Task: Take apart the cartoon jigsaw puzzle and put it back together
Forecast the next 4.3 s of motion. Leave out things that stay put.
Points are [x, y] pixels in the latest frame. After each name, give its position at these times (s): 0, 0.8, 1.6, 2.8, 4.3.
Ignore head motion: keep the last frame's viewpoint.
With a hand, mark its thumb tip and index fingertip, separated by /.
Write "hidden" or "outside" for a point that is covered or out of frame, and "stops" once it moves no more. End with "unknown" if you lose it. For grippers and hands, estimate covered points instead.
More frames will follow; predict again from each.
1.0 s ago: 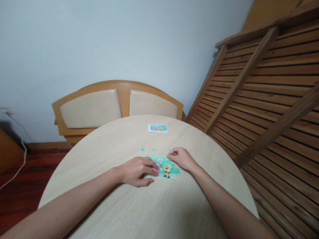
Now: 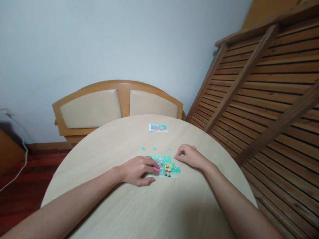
turquoise puzzle piece: [169, 149] [169, 149] [169, 149] [170, 150] [176, 157]
right hand: [175, 157]/[177, 158] [176, 162]/[174, 158] [179, 157]/[176, 155] [174, 153]/[167, 152] [175, 158]/[175, 158]

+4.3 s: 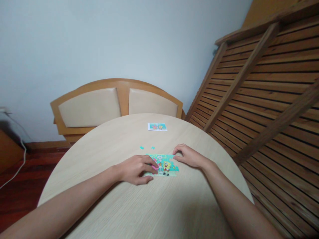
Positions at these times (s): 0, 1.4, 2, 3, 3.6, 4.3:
right hand: [173, 157]/[173, 156] [181, 163]/[177, 160] [177, 160]/[176, 159] [178, 163]/[174, 160] [177, 161]/[172, 158] [188, 148]/[184, 148]

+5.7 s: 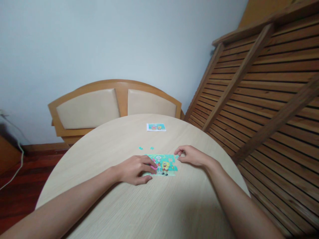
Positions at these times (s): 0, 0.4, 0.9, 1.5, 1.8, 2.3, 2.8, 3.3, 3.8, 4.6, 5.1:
turquoise puzzle piece: [177, 156] [175, 156] [171, 157] [171, 157] [171, 158] [171, 158] [171, 160] hidden hidden hidden hidden
turquoise puzzle piece: hidden hidden hidden hidden hidden hidden hidden [178, 150] [176, 154] [175, 159] [174, 160]
right hand: [180, 160]/[175, 156] [175, 157]/[173, 158] [170, 157]/[169, 159] [171, 157]/[169, 158] [172, 158]/[169, 158] [173, 158]/[170, 159] [175, 164]/[173, 168] [182, 149]/[177, 150] [177, 155]/[175, 153] [175, 160]/[174, 160] [173, 162]/[174, 162]

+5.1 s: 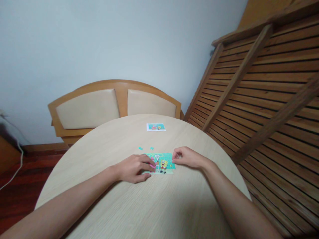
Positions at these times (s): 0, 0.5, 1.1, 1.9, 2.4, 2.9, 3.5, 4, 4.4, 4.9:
cartoon jigsaw puzzle: [159, 163] [159, 163] [157, 161] [158, 156] [159, 157] [159, 157] [159, 157] [159, 157] [159, 157] [163, 162]
pale corner puzzle piece: hidden hidden [184, 151] [179, 161] [180, 160] [180, 162] [174, 163] [173, 162] [173, 162] hidden
left hand: [149, 176]/[156, 173] [149, 176]/[157, 174] [148, 175]/[156, 171] [148, 173]/[158, 165] [148, 171]/[157, 164] [143, 158]/[148, 155] [146, 165]/[153, 161] [146, 165]/[153, 162] [147, 166]/[153, 162] [143, 153]/[145, 148]
right hand: [172, 162]/[173, 162] [172, 162]/[173, 162] [187, 150]/[186, 151] [183, 163]/[179, 162] [181, 162]/[181, 160] [181, 166]/[179, 163] [174, 168]/[174, 164] [173, 164]/[174, 162] [174, 163]/[175, 164] [158, 170]/[155, 154]

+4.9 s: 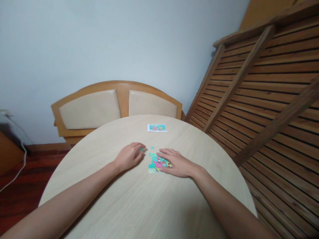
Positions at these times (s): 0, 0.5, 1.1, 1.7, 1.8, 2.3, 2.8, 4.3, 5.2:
turquoise puzzle piece: [142, 150] [142, 153] [148, 160] [151, 161] [151, 162] hidden hidden hidden hidden
turquoise puzzle piece: [153, 147] [153, 147] [153, 147] [153, 147] [153, 147] [148, 149] [144, 151] [145, 158] [148, 158]
left hand: [144, 153]/[146, 149] [143, 153]/[144, 154] [150, 158]/[149, 158] [151, 161]/[153, 160] [151, 162]/[153, 162] [151, 160]/[155, 151] [141, 153]/[144, 151] [146, 159]/[146, 156] [150, 154]/[149, 157]

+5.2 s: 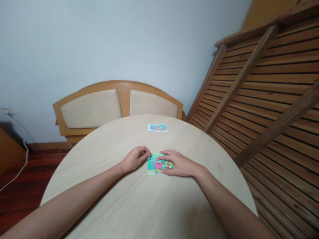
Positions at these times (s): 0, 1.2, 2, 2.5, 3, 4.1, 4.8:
cartoon jigsaw puzzle: [163, 164] [163, 165] [163, 164] [163, 161] [164, 159] [179, 133] [180, 133]
left hand: [150, 154]/[150, 157] [149, 156]/[149, 157] [148, 161]/[150, 162] [149, 166]/[154, 157] [149, 167]/[154, 154] [155, 159]/[154, 147] [154, 153]/[155, 146]
right hand: [163, 173]/[157, 159] [162, 174]/[157, 160] [162, 174]/[157, 160] [161, 168]/[158, 156] [154, 184]/[152, 175] [168, 142]/[173, 135] [164, 151]/[165, 143]

